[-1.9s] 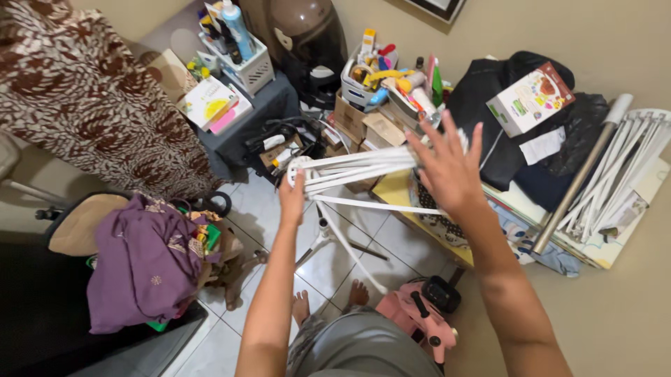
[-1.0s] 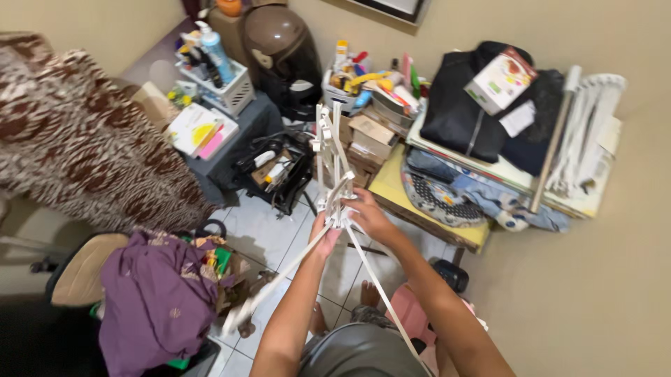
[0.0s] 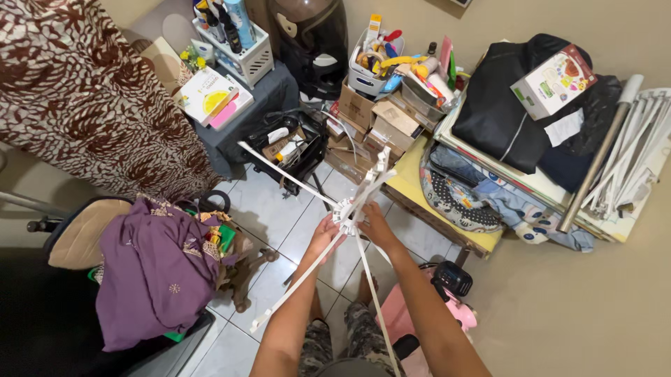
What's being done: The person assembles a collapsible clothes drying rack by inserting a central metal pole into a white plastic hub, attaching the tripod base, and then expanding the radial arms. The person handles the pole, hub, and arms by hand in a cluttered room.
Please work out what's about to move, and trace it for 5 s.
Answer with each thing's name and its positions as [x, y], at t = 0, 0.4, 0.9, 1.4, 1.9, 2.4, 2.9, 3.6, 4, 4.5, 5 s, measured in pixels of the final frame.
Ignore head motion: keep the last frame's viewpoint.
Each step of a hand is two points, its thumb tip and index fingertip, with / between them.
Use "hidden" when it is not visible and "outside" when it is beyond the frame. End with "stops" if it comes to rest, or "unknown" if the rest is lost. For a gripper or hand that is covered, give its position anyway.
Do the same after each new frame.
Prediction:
white plastic hub with short radial arms: [347, 216] [349, 209] [348, 216] [350, 214] [357, 209] [357, 203] [352, 209] [345, 208] [348, 197] [355, 208] [358, 215]
left hand: [337, 225]/[335, 213] [338, 220]/[336, 207] [333, 231]/[327, 216] [247, 251]/[252, 250] [357, 227]/[353, 210] [300, 259]/[298, 256] [308, 264]/[302, 257] [338, 266]/[336, 270] [368, 289]/[368, 273] [336, 250]/[340, 236] [384, 223]/[386, 218]
right hand: [355, 225]/[354, 204] [357, 220]/[355, 197] [360, 227]/[356, 202] [373, 231]/[373, 210] [362, 216]/[360, 199] [376, 257]/[368, 259] [370, 265]/[382, 254] [384, 238]/[388, 222] [355, 279]/[366, 250] [400, 270]/[405, 244] [403, 238]/[409, 222]

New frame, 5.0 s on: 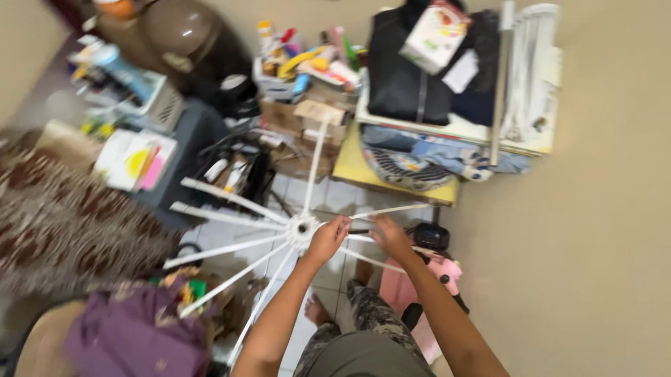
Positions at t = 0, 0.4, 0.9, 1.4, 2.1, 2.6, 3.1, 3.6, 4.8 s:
white plastic hub with short radial arms: [303, 229] [303, 229] [303, 229] [303, 229] [303, 229] [303, 229] [303, 229] [303, 229] [324, 242]
metal pole with white end sleeve: [501, 84] [501, 84] [511, 51] [437, 52] [319, 110] [322, 149] [347, 185] [346, 187] [318, 249]
left hand: [347, 229]/[348, 223] [398, 198]/[397, 196] [429, 172]/[430, 169] [416, 109]/[418, 104] [326, 134]/[334, 131] [335, 188]/[337, 172] [310, 210]/[310, 196] [295, 225]/[298, 215] [331, 243]/[322, 213]
right hand: [372, 234]/[373, 217] [476, 162]/[494, 151] [465, 145]/[465, 150] [423, 171]/[407, 173] [361, 229]/[339, 214] [342, 182]/[346, 139] [346, 141]/[356, 148] [351, 144]/[361, 152] [311, 223]/[324, 229]

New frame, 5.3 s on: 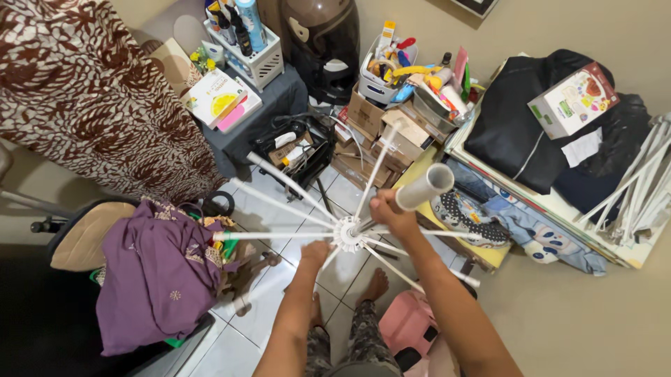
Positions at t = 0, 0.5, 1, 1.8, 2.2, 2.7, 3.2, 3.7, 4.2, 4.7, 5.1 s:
white plastic hub with short radial arms: [349, 234] [355, 226] [353, 230] [349, 223] [349, 226] [348, 212] [352, 215] [336, 221] stops
metal pole with white end sleeve: [393, 205] [395, 197] [391, 211] [381, 206] [378, 194] [375, 183] [379, 187] [363, 193] [363, 210] [352, 216] [366, 189]
metal tripod base: [337, 242] [342, 235] [342, 238] [338, 233] [339, 237] [339, 224] [343, 226] [324, 230] stops
left hand: [335, 245]/[327, 247] [345, 244]/[338, 239] [352, 250]/[345, 250] [352, 248]/[348, 248] [347, 247]/[342, 255] [352, 232]/[346, 244] [351, 237]/[341, 244] [364, 225]/[342, 193] [374, 197]/[368, 199] [365, 199]/[359, 202] [357, 246]/[352, 229]
right hand: [374, 200]/[386, 213] [372, 219]/[384, 216] [379, 198]/[390, 212] [371, 195]/[378, 211] [359, 212]/[381, 210] [357, 175]/[368, 190] [365, 184]/[378, 201] [345, 203]/[353, 166] [320, 156]/[317, 92] [317, 164]/[311, 115] [421, 160]/[404, 142]

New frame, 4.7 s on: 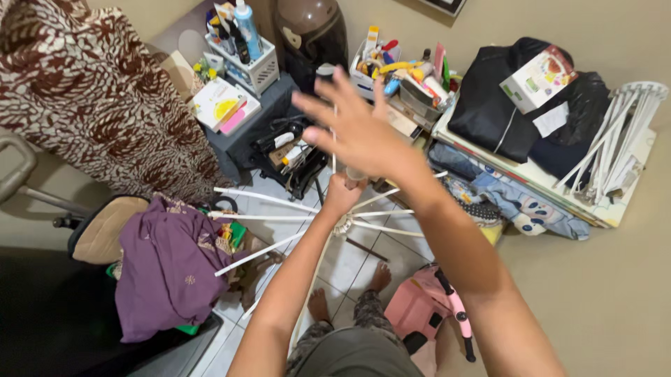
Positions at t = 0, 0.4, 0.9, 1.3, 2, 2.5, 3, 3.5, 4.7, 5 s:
metal pole with white end sleeve: [350, 182] [372, 164] stops
white plastic hub with long clip-tipped arms: [618, 136] [618, 136] [618, 136] [621, 100] [586, 117] [538, 100] [451, 113] [476, 154] [433, 85] [414, 72]
left hand: [365, 180]/[360, 184] [362, 227]/[355, 211] [477, 202]/[490, 179] [471, 191]/[475, 183] [461, 178]/[465, 176] [511, 125]/[497, 89] [463, 146]/[445, 115] [457, 183]/[464, 124] [385, 75]/[388, 67] [409, 63]/[396, 41]
right hand: [314, 131]/[306, 91] [411, 133]/[395, 120] [499, 174]/[465, 159] [567, 139]/[602, 137] [562, 143]/[577, 142] [502, 179]/[529, 158] [455, 177]/[467, 158] [493, 170]/[455, 160] [430, 114]/[452, 73] [398, 113]/[432, 58]

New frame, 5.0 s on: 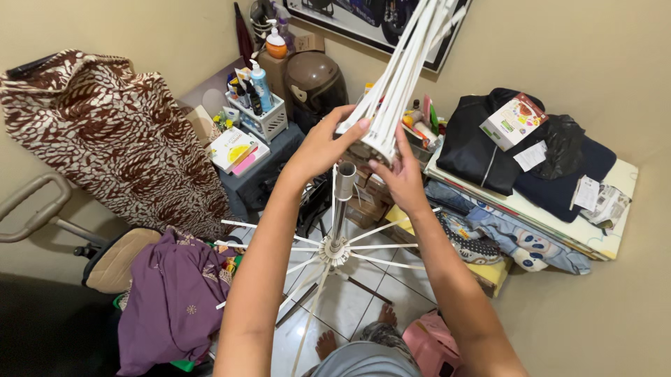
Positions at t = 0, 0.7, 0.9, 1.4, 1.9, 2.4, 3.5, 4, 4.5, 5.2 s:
white plastic hub with long clip-tipped arms: [377, 130] [365, 159] [359, 173] [350, 190] [354, 187] [357, 192] [358, 155] [374, 141] [379, 131] [387, 140]
left hand: [369, 122]/[361, 105] [359, 167]/[350, 119] [355, 184]/[342, 130] [345, 207]/[330, 157] [351, 185]/[342, 150] [313, 170]/[334, 155] [299, 186]/[314, 179] [336, 182]/[350, 189] [344, 175]/[341, 183] [399, 132]/[418, 99]
right hand: [370, 164]/[396, 118] [380, 189]/[384, 138] [376, 201]/[378, 155] [363, 222]/[375, 187] [366, 196]/[397, 137] [400, 173]/[395, 155] [449, 157]/[437, 137] [393, 151]/[425, 108] [423, 218]/[416, 218] [416, 220]/[411, 209]

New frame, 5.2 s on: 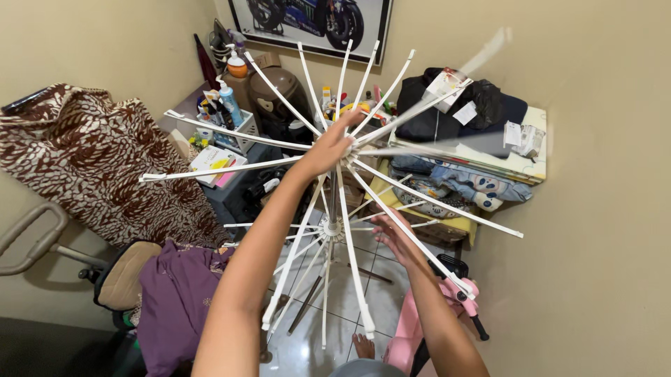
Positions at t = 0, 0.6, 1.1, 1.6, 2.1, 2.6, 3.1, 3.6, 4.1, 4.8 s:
white plastic hub with short radial arms: [331, 229] [331, 229] [331, 229] [331, 229] [331, 229] [331, 229] [321, 258] [315, 335] outside hidden
metal pole with white end sleeve: [335, 188] [335, 188] [335, 188] [335, 188] [335, 188] [341, 187] [360, 198] [349, 199] [332, 275] [344, 374]
white plastic hub with long clip-tipped arms: [342, 150] [335, 148] [334, 144] [334, 144] [334, 144] [346, 145] [367, 157] [350, 143] [328, 201] [336, 301]
metal tripod base: [328, 260] [328, 260] [328, 260] [328, 260] [328, 260] [328, 260] [331, 280] [327, 336] outside hidden
left hand: [351, 140]/[360, 110] [267, 228]/[270, 219] [274, 256]/[279, 253] [271, 259]/[276, 250] [281, 258]/[286, 252] [283, 263]/[288, 253] [288, 292]/[291, 284] [287, 288]/[290, 279] [275, 355]/[277, 342] outside
right hand: [385, 218]/[380, 210] [451, 218]/[430, 193] [312, 302]/[296, 291] [359, 264]/[356, 247] [399, 237]/[399, 214] [363, 213]/[368, 198] [361, 176]/[353, 176] [346, 191]/[351, 180] [328, 256]/[327, 242] [328, 355]/[328, 337]

